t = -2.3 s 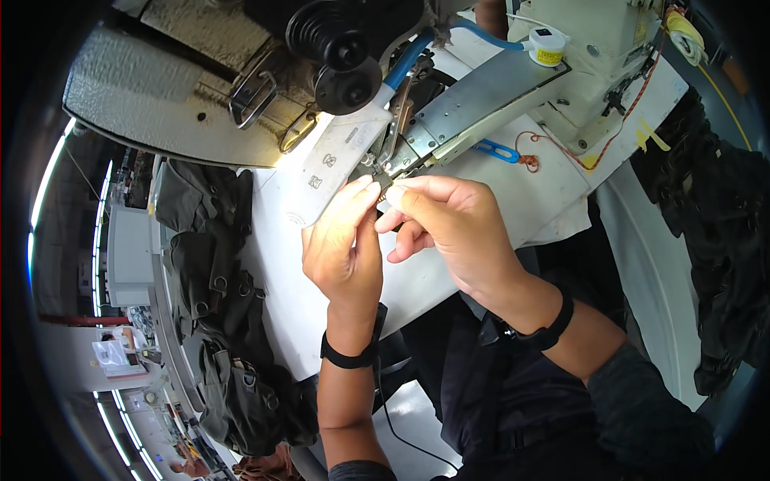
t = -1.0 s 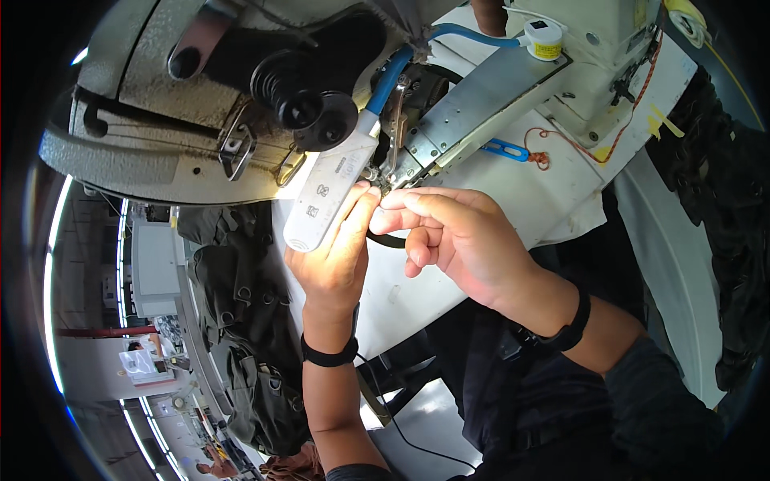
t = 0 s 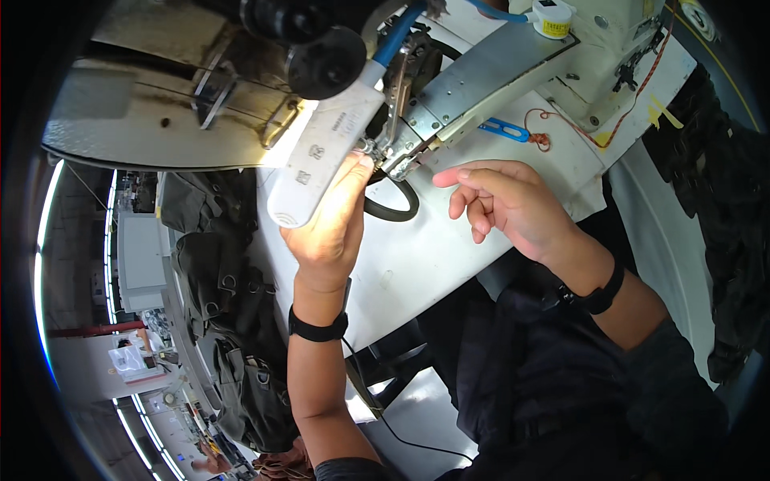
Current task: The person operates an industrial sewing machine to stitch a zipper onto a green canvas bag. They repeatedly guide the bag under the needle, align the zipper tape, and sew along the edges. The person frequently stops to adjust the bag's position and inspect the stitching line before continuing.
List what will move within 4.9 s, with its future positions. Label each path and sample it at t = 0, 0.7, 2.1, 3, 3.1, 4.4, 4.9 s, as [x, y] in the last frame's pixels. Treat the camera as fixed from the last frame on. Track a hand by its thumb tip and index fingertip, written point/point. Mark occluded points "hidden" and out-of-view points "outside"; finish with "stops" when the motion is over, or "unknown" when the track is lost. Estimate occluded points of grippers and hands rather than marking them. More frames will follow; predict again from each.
green canvas bag with zipper: [383, 198] [270, 132] [406, 307] [396, 289] [390, 277] [392, 280] [379, 266]
left hand: [361, 170]/[368, 162] [322, 177]/[337, 144] [308, 194]/[312, 172] [360, 162]/[360, 142] [347, 153]/[349, 129] [450, 308]/[459, 303] [474, 321]/[485, 291]
right hand: [464, 173]/[438, 184] [391, 123]/[391, 139] [415, 210]/[407, 236] [440, 226]/[467, 251] [431, 212]/[462, 240] [472, 274]/[479, 298] [474, 295]/[481, 318]

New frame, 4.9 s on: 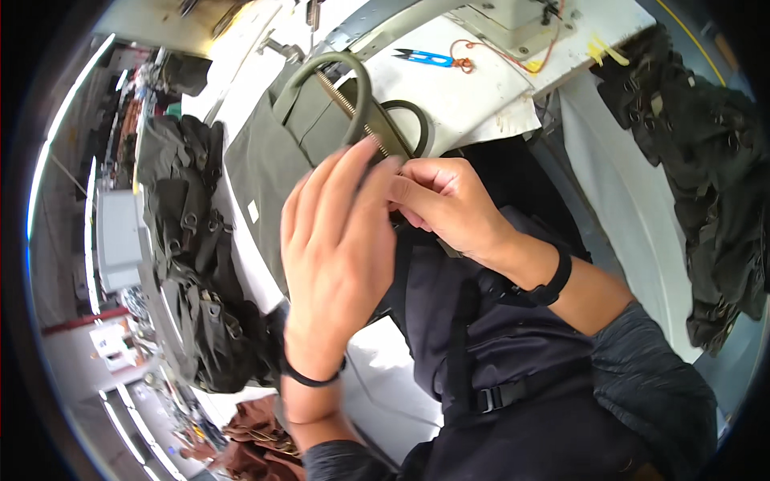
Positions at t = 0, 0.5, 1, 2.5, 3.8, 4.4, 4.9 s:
green canvas bag with zipper: [295, 150] [317, 163] [307, 128] [285, 119] [238, 131] [237, 128] [272, 116]
left hand: [386, 207]/[389, 166] [314, 211]/[278, 169] [381, 196]/[337, 141] [328, 112]/[309, 96] [305, 94]/[300, 82] [304, 89]/[301, 78] [283, 156]/[262, 122]
right hand: [384, 180]/[397, 211] [382, 181]/[401, 212] [388, 180]/[407, 217] [324, 90]/[325, 121] [339, 88]/[367, 101] [335, 78]/[351, 93] [326, 104]/[341, 76]

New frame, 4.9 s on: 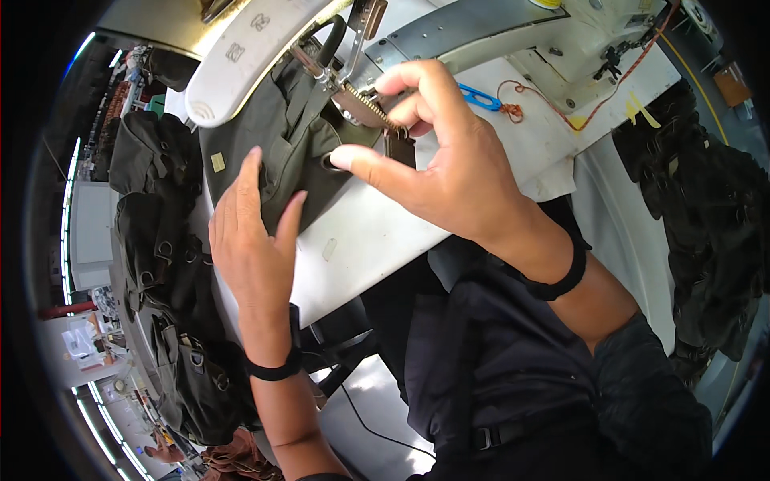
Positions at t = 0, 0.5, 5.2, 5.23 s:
green canvas bag with zipper: [279, 150] [340, 243] [376, 243] [372, 246]
left hand: [286, 197]/[262, 152] [300, 161]/[284, 134] [328, 121]/[308, 131] [327, 120]/[305, 131]
right hand: [360, 149]/[384, 112] [398, 72]/[378, 69] [412, 103]/[405, 91] [411, 101]/[405, 92]

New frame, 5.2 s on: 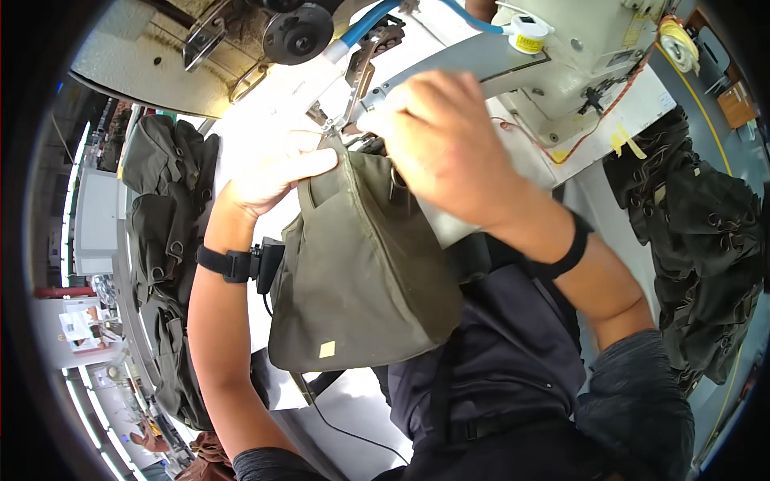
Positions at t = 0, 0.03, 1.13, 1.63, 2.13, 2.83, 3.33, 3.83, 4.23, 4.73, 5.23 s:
green canvas bag with zipper: [361, 262] [357, 264] [360, 268] [376, 260] [372, 255] [363, 256] [369, 256] [355, 257] [374, 250] [366, 245] [367, 245]
left hand: [325, 152]/[307, 160] [324, 152]/[305, 161] [328, 149]/[311, 159] [338, 146]/[326, 119] [366, 148]/[348, 155] [369, 152]/[353, 155] [368, 150]/[352, 155] [356, 169]/[346, 137] [354, 169]/[348, 121] [347, 154]/[353, 88] [341, 161]/[343, 61]
right hand: [394, 144]/[388, 134] [393, 143]/[388, 135] [382, 108]/[367, 104] [383, 99]/[369, 87] [419, 69]/[415, 62] [459, 110]/[451, 103] [408, 116]/[394, 126] [354, 125]/[382, 119] [362, 124]/[385, 123] [362, 120]/[387, 120] [361, 118]/[382, 120]

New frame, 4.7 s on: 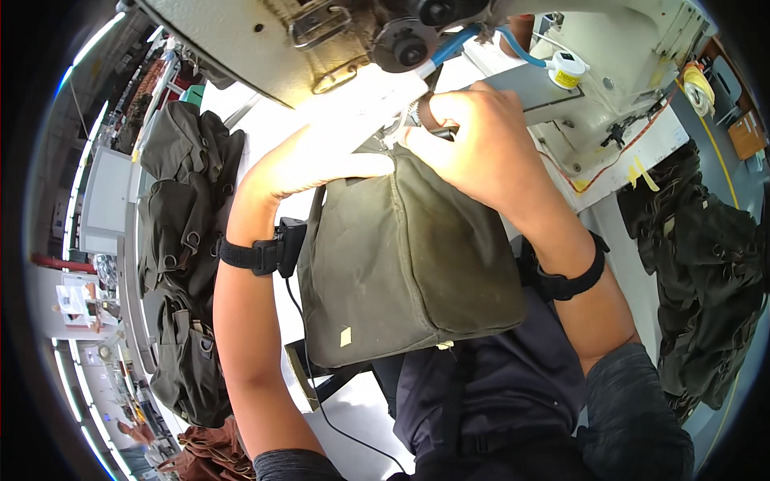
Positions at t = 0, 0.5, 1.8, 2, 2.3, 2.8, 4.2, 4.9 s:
green canvas bag with zipper: [403, 255] [405, 255] [411, 256] [406, 259] [408, 258] [345, 199] [296, 193] [312, 204]
left hand: [396, 166]/[403, 102] [386, 171]/[402, 75] [396, 156]/[342, 150] [369, 165]/[320, 165] [367, 166]/[320, 166] [325, 247]/[323, 151] [363, 215]/[373, 162] [373, 226]/[372, 172]
right hand: [412, 134]/[434, 138] [411, 132]/[429, 137] [408, 133]/[435, 130] [414, 135]/[430, 141] [415, 134]/[431, 138] [404, 185]/[393, 195] [451, 130]/[459, 94] [397, 212]/[390, 226]

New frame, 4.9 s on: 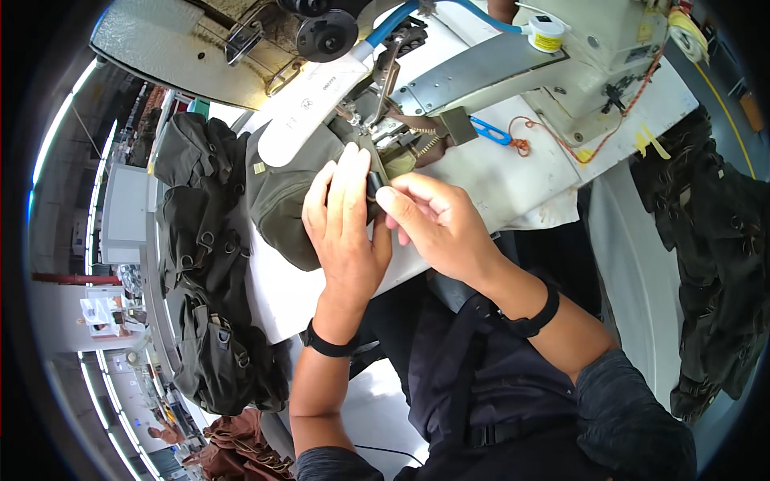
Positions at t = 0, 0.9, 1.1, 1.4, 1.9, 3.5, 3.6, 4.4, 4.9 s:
green canvas bag with zipper: [307, 192] [305, 188] [305, 188] [304, 188] [299, 190] [308, 155] [307, 158] [315, 184] [320, 184]
left hand: [371, 209]/[360, 156] [383, 194]/[359, 162] [387, 183]/[367, 168] [368, 175]/[359, 173] [367, 166]/[356, 160] [324, 190]/[342, 160] [322, 190]/[341, 160] [405, 220]/[364, 156] [415, 218]/[377, 157]
right hand: [386, 193]/[384, 208] [393, 169]/[384, 186] [397, 171]/[391, 194] [392, 161]/[388, 189] [384, 146]/[388, 181] [408, 183]/[407, 147] [404, 186]/[401, 151] [392, 188]/[403, 202] [401, 180]/[395, 186]

